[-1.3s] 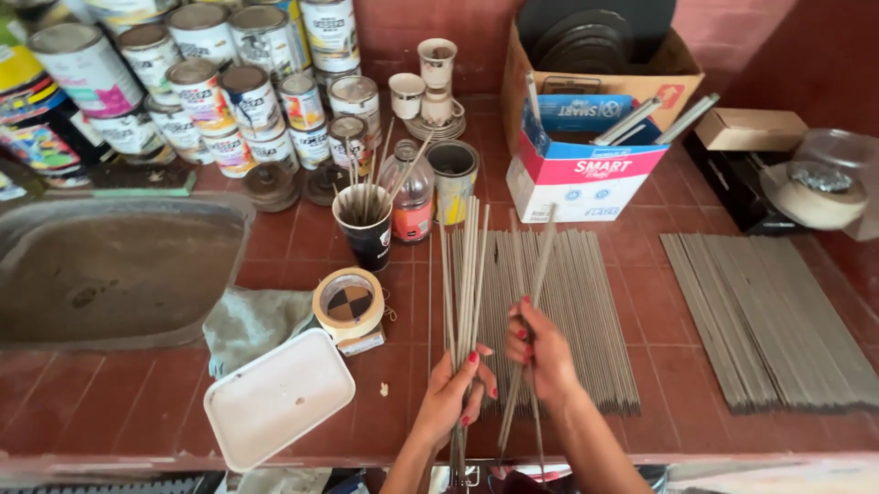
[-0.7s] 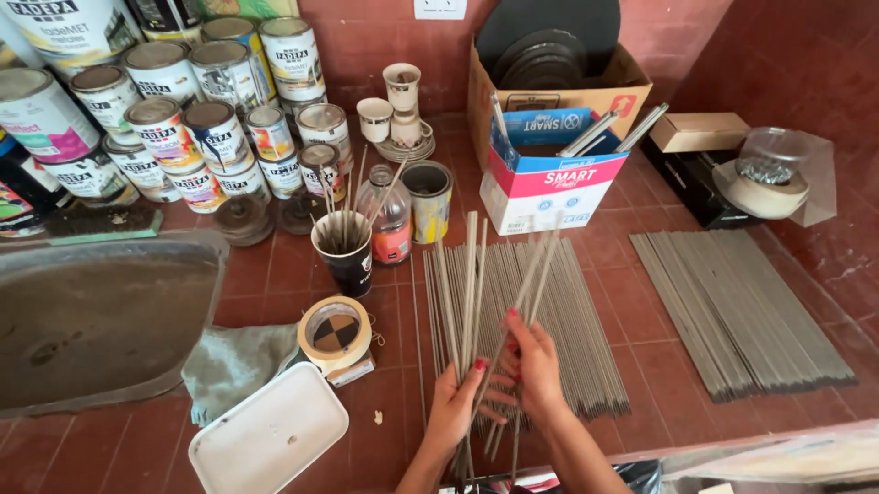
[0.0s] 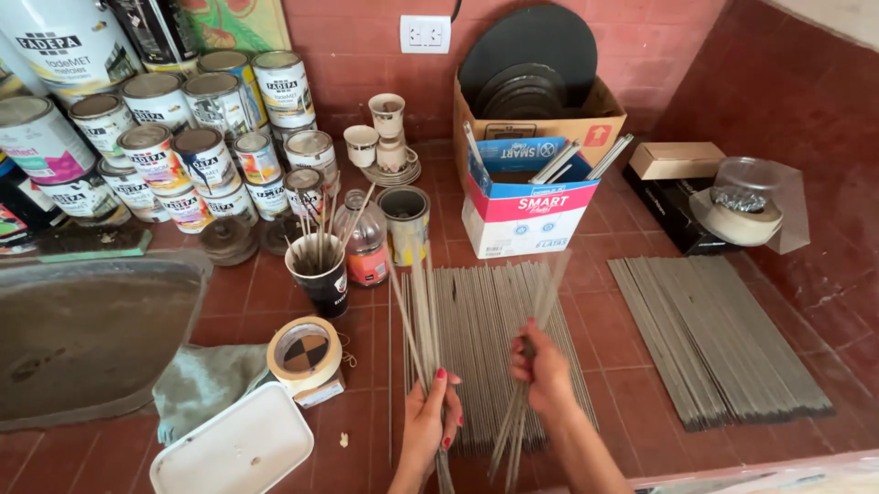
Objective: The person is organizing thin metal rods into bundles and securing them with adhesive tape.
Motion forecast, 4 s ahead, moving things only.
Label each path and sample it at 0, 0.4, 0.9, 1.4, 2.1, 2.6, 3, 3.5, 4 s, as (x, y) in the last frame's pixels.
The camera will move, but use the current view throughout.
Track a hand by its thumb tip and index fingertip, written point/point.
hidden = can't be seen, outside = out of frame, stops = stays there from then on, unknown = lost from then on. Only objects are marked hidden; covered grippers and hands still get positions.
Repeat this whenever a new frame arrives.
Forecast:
bunch of thin metal rods: (429, 364) (467, 365) (437, 366) (472, 350) (484, 360) (449, 352) (463, 338) (455, 347) (434, 348)
bunch of thin metal rods: (530, 360) (505, 363) (559, 348) (558, 340) (533, 347) (537, 329) (520, 332) (504, 333) (536, 336)
left hand: (438, 374)/(460, 381) (470, 380)/(491, 397) (448, 372)/(466, 379) (474, 350)/(503, 358) (492, 362)/(508, 372) (451, 352)/(477, 367) (466, 339)/(487, 362) (463, 345)/(484, 361) (442, 344)/(463, 370)
right hand: (532, 326)/(525, 333) (480, 351)/(483, 360) (565, 321)/(554, 324) (544, 308)/(546, 317) (514, 334)/(506, 344) (548, 289)/(537, 300) (526, 290)/(511, 307) (490, 308)/(482, 320) (530, 294)/(530, 311)

